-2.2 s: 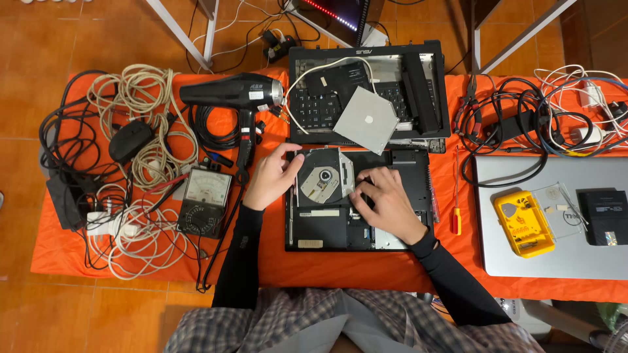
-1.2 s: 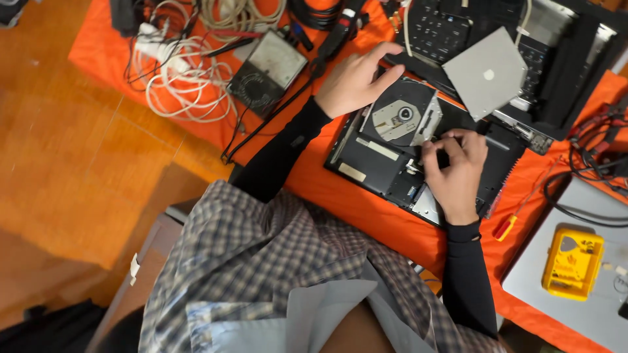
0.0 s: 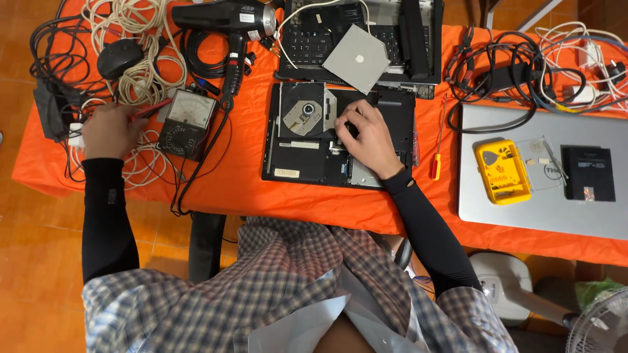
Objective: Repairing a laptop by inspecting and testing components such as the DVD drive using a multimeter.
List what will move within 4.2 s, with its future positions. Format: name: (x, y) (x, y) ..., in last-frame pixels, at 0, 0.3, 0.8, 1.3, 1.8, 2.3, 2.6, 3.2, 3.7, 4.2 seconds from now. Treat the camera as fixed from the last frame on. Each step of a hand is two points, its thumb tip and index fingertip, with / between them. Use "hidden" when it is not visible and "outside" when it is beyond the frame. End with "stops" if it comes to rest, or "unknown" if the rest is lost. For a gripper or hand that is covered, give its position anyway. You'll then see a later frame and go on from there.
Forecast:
red multimeter probe: (145, 114) (134, 102) (325, 110) (344, 136) (385, 81) (363, 109) (354, 108) (345, 112) stops
black multimeter probe: hidden hidden hidden (327, 132) (298, 62) (300, 86) (304, 91) (298, 87) (299, 88) (307, 98)
left hand: (147, 122)/(136, 112) (118, 110)/(115, 101) (316, 124)/(320, 103) (331, 138)/(346, 119) (303, 66)/(309, 61) (305, 87)/(309, 91) (308, 93)/(312, 96) (306, 90)/(309, 94) (306, 92)/(308, 99) (313, 105)/(312, 106)
right hand: (338, 124)/(343, 122) (344, 124)/(345, 123) (329, 115)/(328, 84) (344, 124)/(342, 109) (365, 77)/(365, 75) (354, 109)/(349, 108) (345, 117)/(341, 108) (339, 124)/(334, 108) (343, 117)/(341, 114) (340, 117)/(338, 113)

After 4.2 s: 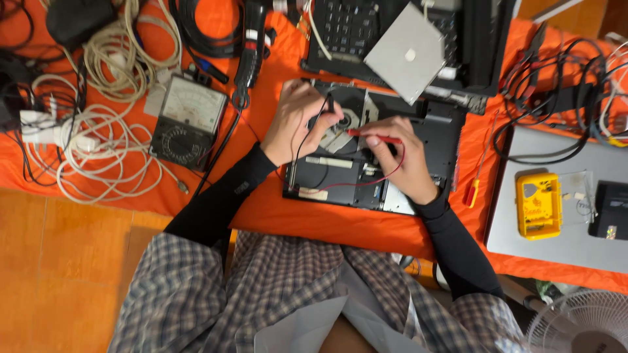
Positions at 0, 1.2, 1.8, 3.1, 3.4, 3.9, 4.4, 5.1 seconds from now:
black multimeter probe: (331, 106) (333, 112) (332, 111) (332, 116) stops
left hand: (336, 117)/(335, 117) (339, 122)/(338, 120) (340, 122)/(338, 119) (340, 128)/(339, 124) stops

